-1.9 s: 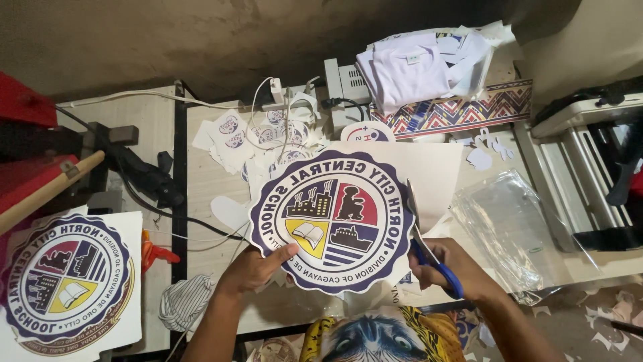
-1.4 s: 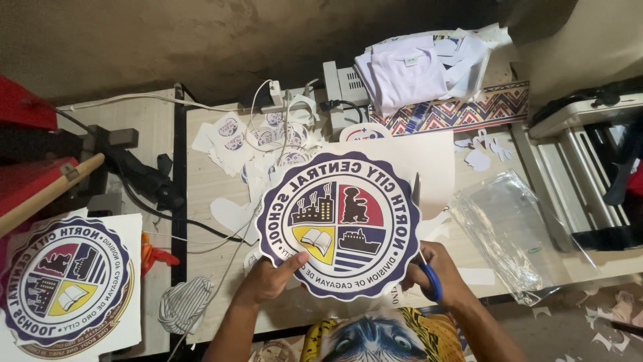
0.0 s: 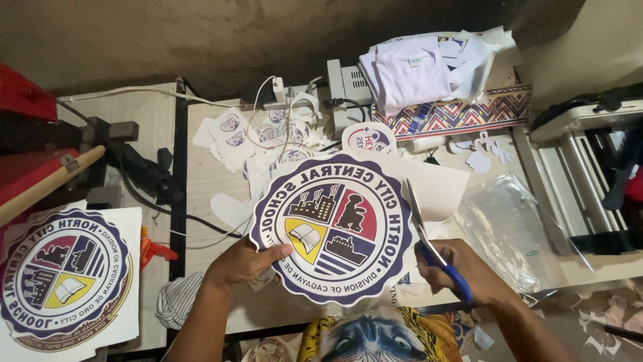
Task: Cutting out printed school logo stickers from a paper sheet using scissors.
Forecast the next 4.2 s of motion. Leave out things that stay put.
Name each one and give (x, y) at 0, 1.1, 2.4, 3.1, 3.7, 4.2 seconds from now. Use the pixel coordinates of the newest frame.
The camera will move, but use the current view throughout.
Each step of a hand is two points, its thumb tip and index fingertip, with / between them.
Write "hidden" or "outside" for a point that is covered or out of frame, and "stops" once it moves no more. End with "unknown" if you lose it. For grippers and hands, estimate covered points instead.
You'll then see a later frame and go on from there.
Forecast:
blue-handled scissors: (432, 251) (425, 251) (427, 250) (405, 251) (415, 244) (417, 247)
school logo print, mostly trimmed round: (331, 227) (332, 235) (329, 238) (333, 183) (341, 196) (342, 204)
left hand: (290, 248)/(298, 234) (288, 252)/(297, 236) (283, 253)/(292, 239) (277, 236)/(311, 199) (320, 232)/(320, 220) (310, 239)/(317, 232)
right hand: (418, 271)/(425, 273) (418, 281)/(421, 275) (421, 274)/(429, 277) (395, 270)/(402, 274) (402, 264)/(406, 270) (401, 270)/(402, 267)

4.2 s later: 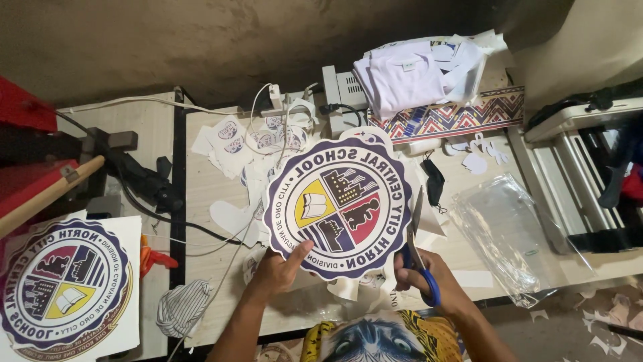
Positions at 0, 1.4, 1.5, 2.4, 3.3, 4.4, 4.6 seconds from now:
blue-handled scissors: (413, 249) (419, 250) (418, 249) (424, 258) (433, 251) (424, 251) (426, 256)
school logo print, mostly trimmed round: (339, 208) (341, 214) (340, 214) (352, 220) (327, 215) (335, 227) (340, 228)
left hand: (307, 244)/(314, 237) (307, 246)/(314, 232) (307, 246)/(317, 235) (326, 257)/(334, 247) (289, 244)/(298, 229) (298, 251)/(306, 238) (305, 255)/(315, 244)
right hand: (398, 273)/(399, 270) (406, 279)/(408, 276) (405, 277)/(408, 276) (394, 262)/(392, 254) (427, 278)/(435, 282) (415, 274)/(418, 275) (409, 270)/(404, 268)

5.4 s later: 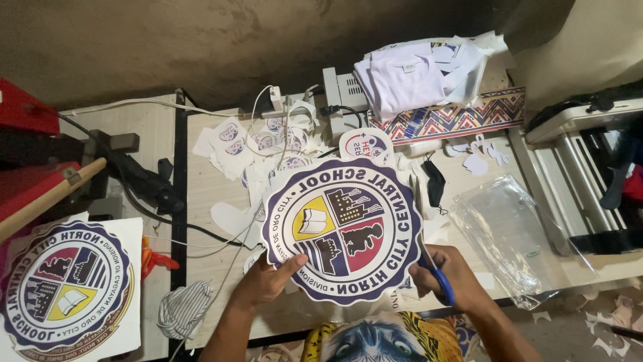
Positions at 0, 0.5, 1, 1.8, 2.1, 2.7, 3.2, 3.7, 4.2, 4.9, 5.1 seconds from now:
blue-handled scissors: (427, 257) (440, 254) (444, 256) (410, 228) (408, 206) (386, 221) (381, 231) (407, 247) (402, 254) (419, 225) (424, 208)
school logo print, mostly trimmed round: (341, 229) (333, 230) (331, 231) (347, 245) (302, 225) (31, 288) (58, 284) stops
rectangular sheet with school logo: hidden hidden hidden (311, 214) (311, 214) (311, 214) (311, 214) (320, 215) (318, 221) (316, 187) (335, 202)
left hand: (302, 256)/(309, 243) (292, 252)/(298, 236) (289, 251)/(295, 233) (299, 260)/(309, 251) (272, 259)/(280, 252) (79, 316)/(77, 313) (203, 259)/(205, 251) (286, 200)/(269, 197) (283, 204)/(273, 202) (244, 223)/(239, 207) (269, 248)/(263, 229)
right hand: (408, 267)/(416, 277) (433, 279)/(443, 282) (439, 280)/(456, 287) (391, 244)/(391, 241) (394, 225)/(394, 226) (376, 237)/(382, 239) (370, 248)/(373, 247) (395, 264)/(396, 266) (390, 267)/(393, 272) (419, 234)/(393, 234) (399, 225)/(400, 230)

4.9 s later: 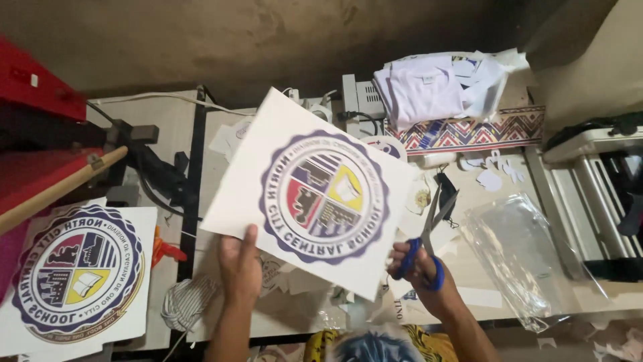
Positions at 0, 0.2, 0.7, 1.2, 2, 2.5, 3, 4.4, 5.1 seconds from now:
blue-handled scissors: (424, 241) (430, 225) (440, 216) (436, 229) (390, 270) (389, 270) (394, 268) (419, 264) (403, 274)
rectangular sheet with school logo: (325, 197) (342, 213) (351, 219) (313, 194) (318, 198) (316, 199) (325, 201) (361, 203) (362, 263)
left hand: (252, 228)/(249, 213) (275, 255)/(271, 235) (323, 270)/(325, 253) (312, 256)/(332, 265) (333, 265)/(352, 268) (331, 262)/(353, 261) (336, 265)/(355, 269) (289, 236)/(301, 213) (313, 230)/(346, 245)
right hand: (424, 250)/(398, 248) (404, 241)/(405, 245) (414, 232)/(415, 231) (412, 245)/(413, 235) (374, 301)/(378, 298) (375, 294)/(382, 302) (377, 292)/(380, 292) (404, 275)/(409, 275) (402, 302)/(408, 288)

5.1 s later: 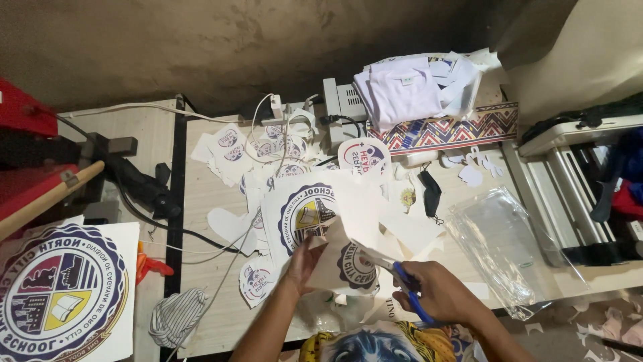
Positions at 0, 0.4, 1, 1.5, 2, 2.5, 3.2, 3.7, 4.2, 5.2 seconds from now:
blue-handled scissors: (396, 269) (431, 257) (428, 252) (424, 256) (427, 260) (426, 262) (428, 259) (436, 258) (450, 263) (431, 259)
rectangular sheet with school logo: (354, 261) (361, 209) (359, 222) (353, 220) (348, 222) (350, 221) (349, 215) (340, 215) (329, 219) (336, 228)
left hand: (304, 231)/(337, 244) (300, 260)/(305, 233) (303, 270)/(319, 248) (297, 261)/(297, 245) (292, 268)/(296, 250) (297, 271)/(301, 257) (290, 263)/(290, 244) (274, 254)/(276, 237) (259, 251)/(260, 223) (264, 261)/(267, 231)
right hand: (396, 297)/(401, 283) (415, 273)/(423, 270) (415, 265)/(420, 265) (410, 271)/(413, 270) (411, 274)/(410, 270) (401, 267)/(397, 261) (409, 267)/(410, 272) (424, 277)/(431, 284) (449, 289)/(461, 291) (425, 289)/(426, 286)

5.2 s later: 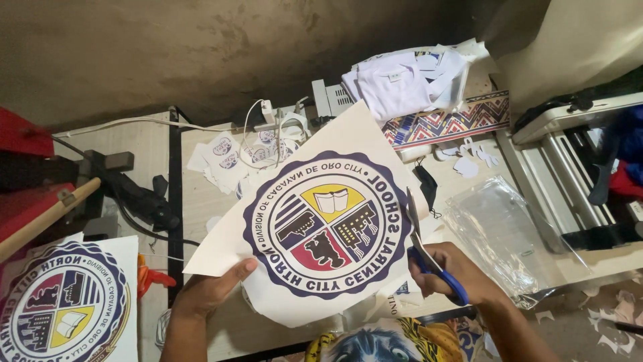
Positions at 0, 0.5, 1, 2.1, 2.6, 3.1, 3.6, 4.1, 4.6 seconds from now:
blue-handled scissors: (423, 251) (426, 265) (431, 268) (418, 253) (407, 251) (402, 258) (404, 256) (410, 255) (410, 255)
rectangular sheet with school logo: (328, 225) (337, 230) (337, 231) (315, 205) (332, 211) (332, 201) (334, 211) (329, 214) (330, 215)
left hand: (257, 261)/(259, 232) (268, 270)/(270, 244) (269, 271)/(273, 248) (265, 302)/(274, 268) (301, 238)/(319, 224) (321, 252)/(330, 240) (321, 266)/(332, 263) (320, 269)/(329, 270) (323, 273)/(333, 275)
right hand: (417, 282)/(420, 279) (405, 279)/(400, 277) (406, 281)/(405, 280) (404, 272)/(410, 277) (402, 270)/(408, 268) (391, 276)/(395, 280) (393, 279)/(394, 277) (404, 282)/(404, 278) (403, 282)/(405, 284)

